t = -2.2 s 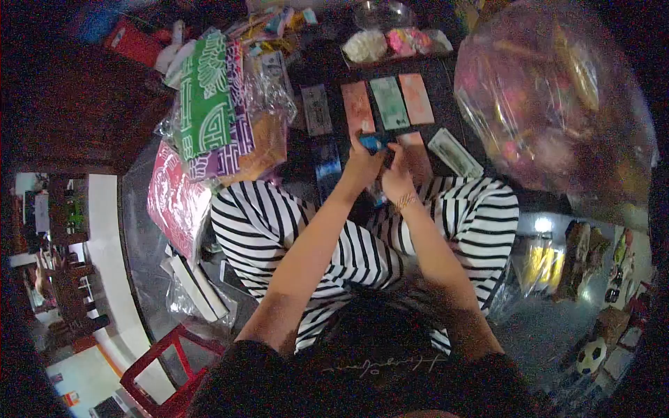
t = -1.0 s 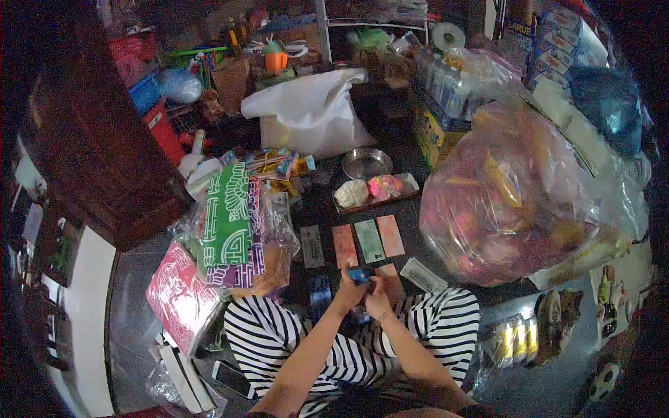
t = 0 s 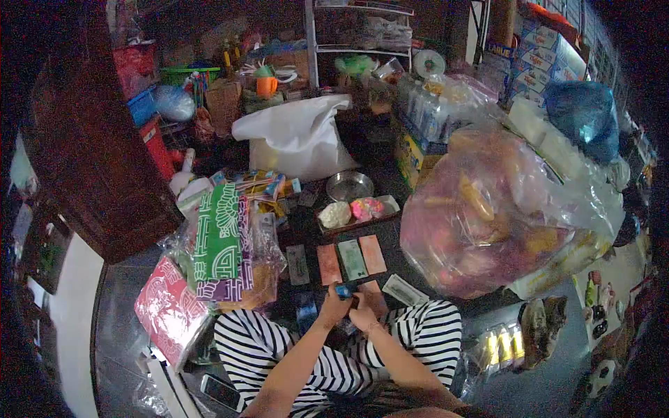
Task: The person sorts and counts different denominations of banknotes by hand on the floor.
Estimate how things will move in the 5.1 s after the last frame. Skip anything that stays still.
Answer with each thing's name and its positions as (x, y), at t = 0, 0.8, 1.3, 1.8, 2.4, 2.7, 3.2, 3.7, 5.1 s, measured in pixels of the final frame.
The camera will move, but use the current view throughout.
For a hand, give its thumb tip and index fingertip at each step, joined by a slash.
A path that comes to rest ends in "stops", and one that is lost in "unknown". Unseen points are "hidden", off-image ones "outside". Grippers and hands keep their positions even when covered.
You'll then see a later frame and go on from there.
left hand: (353, 298)/(333, 284) (343, 294)/(325, 280) (345, 293)/(326, 279) (341, 291)/(318, 277) (320, 280)/(324, 287) (321, 282)/(331, 286) (325, 274)/(327, 284) (330, 276)/(325, 287) (335, 286)/(345, 288)
right hand: (351, 308)/(358, 292) (350, 307)/(357, 293) (354, 305)/(360, 291) (361, 296)/(365, 286) (353, 297)/(352, 299) stops

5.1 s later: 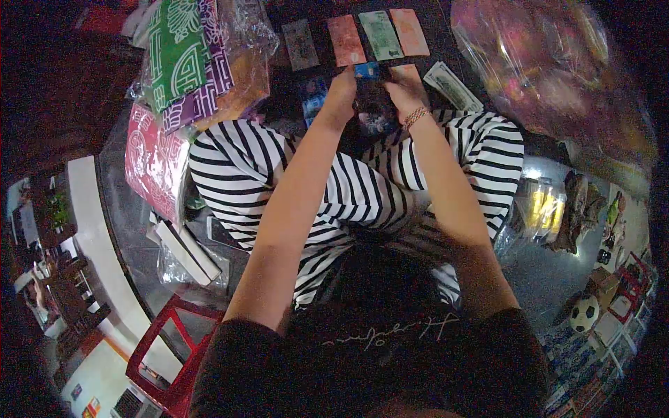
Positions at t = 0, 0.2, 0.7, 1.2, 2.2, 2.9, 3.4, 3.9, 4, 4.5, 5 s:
left hand: (357, 66)/(372, 70) (360, 67)/(375, 69) (355, 63)/(373, 68) (369, 79)/(356, 77) (372, 80)/(370, 75) (371, 84)/(370, 78) (377, 84)/(372, 81) (375, 88)/(374, 75) (376, 94)/(377, 81) (377, 81)/(380, 71) (376, 69)/(384, 70)
right hand: (378, 79)/(373, 73) (375, 82)/(377, 76) (377, 96)/(394, 79) (373, 88)/(387, 65) (379, 92)/(384, 76) (381, 93)/(384, 79) (380, 90)/(385, 75) (384, 86)/(385, 74) (379, 91)/(379, 83) (373, 93)/(380, 85) (390, 85)/(387, 76)

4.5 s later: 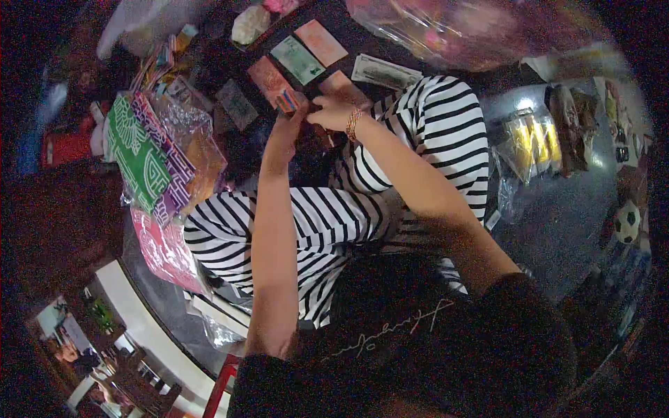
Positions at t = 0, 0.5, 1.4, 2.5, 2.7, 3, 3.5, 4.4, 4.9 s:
stack of mixed colourful banknotes: (296, 110) (306, 111) (314, 107) (310, 112) (305, 111) (300, 108) (300, 104) (303, 108) (297, 110)
100-dollar note: hidden hidden (380, 73) (293, 85) (290, 95) (287, 98) (295, 99) (303, 110) (302, 126)
100-dollar note: hidden hidden hidden hidden hidden hidden (382, 73) (288, 73) (291, 94)
left hand: (301, 111)/(302, 99) (294, 101)/(306, 95) (295, 100)/(301, 91) (273, 90)/(289, 80) (265, 87)/(282, 75) (276, 88)/(281, 80) (277, 91)/(282, 84) stops
right hand: (307, 121)/(315, 108) (313, 108)/(310, 100) (368, 57)/(374, 50) (315, 91)/(313, 87) (314, 108)/(313, 103) (322, 103)/(312, 96) (368, 58)/(367, 48) (298, 72)/(302, 59) (314, 72)/(307, 61)

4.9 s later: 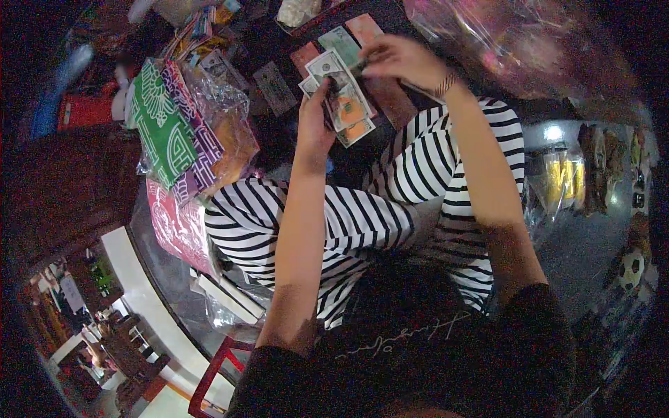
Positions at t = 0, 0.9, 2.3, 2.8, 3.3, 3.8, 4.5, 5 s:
stack of mixed colourful banknotes: (343, 107) (347, 107) (343, 103) (343, 103) (331, 98) (337, 99) (335, 98) (330, 96)
100-dollar note: hidden (426, 82) (349, 88) (350, 97) hidden hidden hidden hidden
100-dollar note: hidden hidden (427, 82) (335, 54) (339, 84) (348, 93) hidden hidden
100-dollar note: hidden hidden hidden hidden hidden (424, 82) (351, 82) (342, 88)
left hand: (324, 83)/(331, 78) (330, 85)/(335, 79) (324, 82)/(330, 75) (321, 81)/(331, 75) (311, 79)/(319, 70) (321, 84)/(318, 75) (317, 81)/(320, 73) (303, 76)/(320, 68)
right hand: (371, 71)/(363, 58) (417, 55)/(421, 51) (426, 62)/(419, 54) (357, 69)/(356, 62) (363, 104)/(345, 96) (416, 62)/(411, 50) (364, 100)/(360, 92) (364, 99)/(345, 94)

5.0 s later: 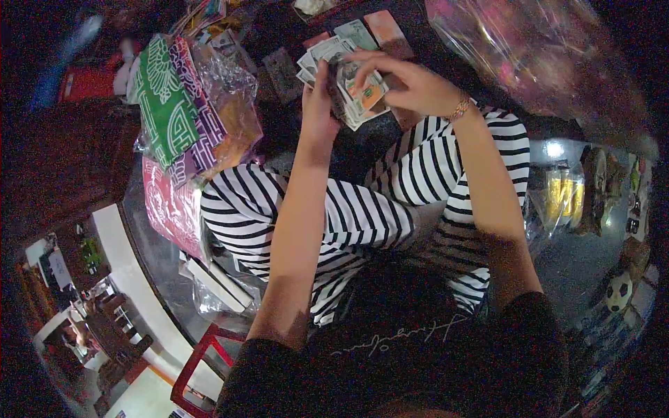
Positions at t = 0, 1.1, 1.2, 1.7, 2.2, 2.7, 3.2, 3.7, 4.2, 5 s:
stack of mixed colourful banknotes: (345, 88) (355, 85) (355, 85) (346, 79) (338, 97) (357, 102) (356, 101) (357, 98) (357, 99) (355, 89)
left hand: (318, 65)/(336, 58) (312, 62)/(343, 52) (317, 63)/(349, 55) (338, 64)/(336, 54) (293, 77)/(267, 68) (340, 111)/(347, 88) (334, 112)/(333, 96) (338, 111)/(332, 93) (340, 111)/(329, 96) (314, 98)/(314, 87)
right hand: (381, 95)/(363, 88) (371, 65)/(375, 47) (362, 68)/(362, 49) (357, 87)/(358, 76) (366, 113)/(366, 90) (381, 108)/(369, 90) (386, 113)/(375, 92) (385, 110)/(379, 85) (388, 110)/(381, 81) (393, 102)/(388, 82)

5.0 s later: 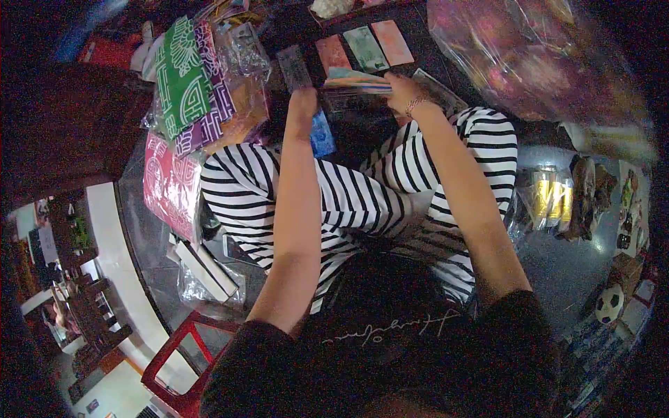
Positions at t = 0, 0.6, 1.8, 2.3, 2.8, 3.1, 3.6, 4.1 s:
stack of mixed colourful banknotes: (358, 86) (357, 88) (364, 93) (362, 96) (362, 92) (364, 91) (369, 88) (375, 86)
left hand: (319, 92)/(320, 82) (294, 76)/(314, 71) (358, 112)/(354, 81) (341, 113)/(339, 99) (339, 113)/(336, 98) (354, 106)/(349, 82) stops
right hand: (391, 100)/(388, 82) (391, 100)/(381, 81) (392, 94)/(376, 80) (387, 97)/(374, 82) (384, 97)/(378, 77) (384, 94)/(378, 75) (388, 98)/(381, 65) (398, 95)/(394, 62)

